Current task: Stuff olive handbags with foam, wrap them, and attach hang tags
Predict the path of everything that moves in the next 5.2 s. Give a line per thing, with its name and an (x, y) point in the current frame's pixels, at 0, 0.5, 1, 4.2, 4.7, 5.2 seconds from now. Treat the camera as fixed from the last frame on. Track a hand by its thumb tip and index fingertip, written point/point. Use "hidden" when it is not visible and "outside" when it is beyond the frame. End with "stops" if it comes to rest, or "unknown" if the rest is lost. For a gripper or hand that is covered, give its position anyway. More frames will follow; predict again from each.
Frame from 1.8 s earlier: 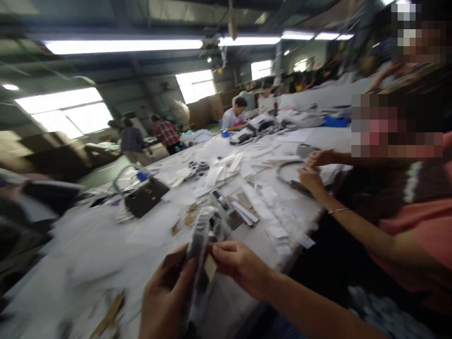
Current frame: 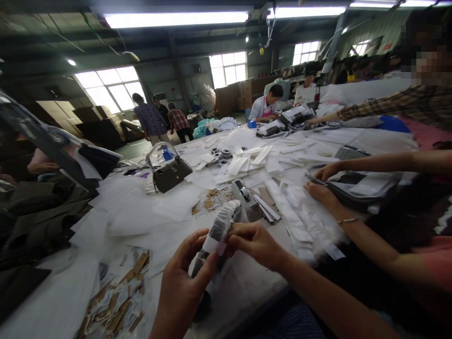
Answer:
rolled olive handbag with wrapped handle: (215, 252) (214, 247) (214, 248) (227, 223) (224, 251) (224, 251)
left hand: (213, 248)/(205, 231) (203, 239)/(193, 230) (203, 239)/(194, 229) unknown
right hand: (230, 230)/(226, 235) (249, 190)/(250, 197) unknown

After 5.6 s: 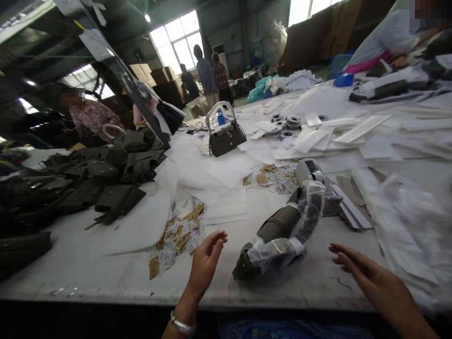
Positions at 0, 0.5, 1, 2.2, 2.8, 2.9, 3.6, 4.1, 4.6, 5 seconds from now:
brown hang tag with string: hidden (200, 210) (178, 175) outside outside outside outside outside outside (302, 308)
left hand: (217, 238)/(220, 231) (202, 209)/(198, 209) (173, 172)/(179, 175) outside outside outside outside outside outside (269, 237)/(269, 236)

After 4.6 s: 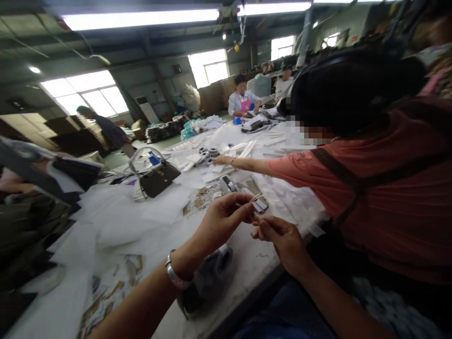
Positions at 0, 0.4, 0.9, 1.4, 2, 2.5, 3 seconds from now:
rolled olive handbag with wrapped handle: (208, 278) (208, 278) (202, 253) (210, 239) stops
brown hang tag with string: (261, 229) (223, 291) (211, 293) (216, 285) (204, 257) (197, 248) (193, 258)
left hand: (256, 207)/(257, 203) (187, 248)/(191, 248) (197, 272)/(201, 267) (178, 260)/(180, 264) (176, 253)/(184, 247) unknown
right hand: (260, 223)/(252, 220) (210, 274)/(216, 293) (196, 266)/(200, 285) (209, 290)/(206, 280) (194, 263)/(194, 262) (185, 262)/(186, 237) (186, 271)/(182, 230)

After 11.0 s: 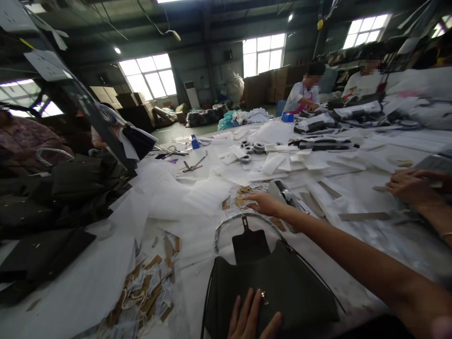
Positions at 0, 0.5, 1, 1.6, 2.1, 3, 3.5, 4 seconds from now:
olive handbag with flap and gold clasp: (265, 287) (263, 286) (262, 285) (257, 295) (258, 292) (264, 299) (261, 296) (261, 293)
white foam sheet: (208, 198) (211, 192) (233, 202) (251, 282) (257, 289) (257, 289) (259, 285) (261, 284)
right hand: (247, 204)/(242, 199) (234, 184)/(235, 179) (270, 223)/(248, 216) (268, 300)/(266, 281) (283, 334)/(256, 296) (280, 331)/(254, 286) (283, 332)/(262, 298) (281, 322)/(260, 286)

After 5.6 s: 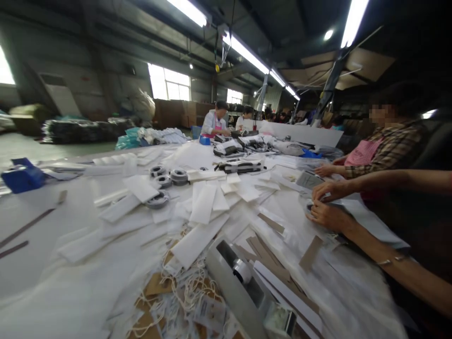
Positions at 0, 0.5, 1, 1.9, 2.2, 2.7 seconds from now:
olive handbag with flap and gold clasp: (282, 337) outside hidden hidden hidden hidden
right hand: (310, 203)/(312, 212) (312, 209)/(316, 213) outside unknown

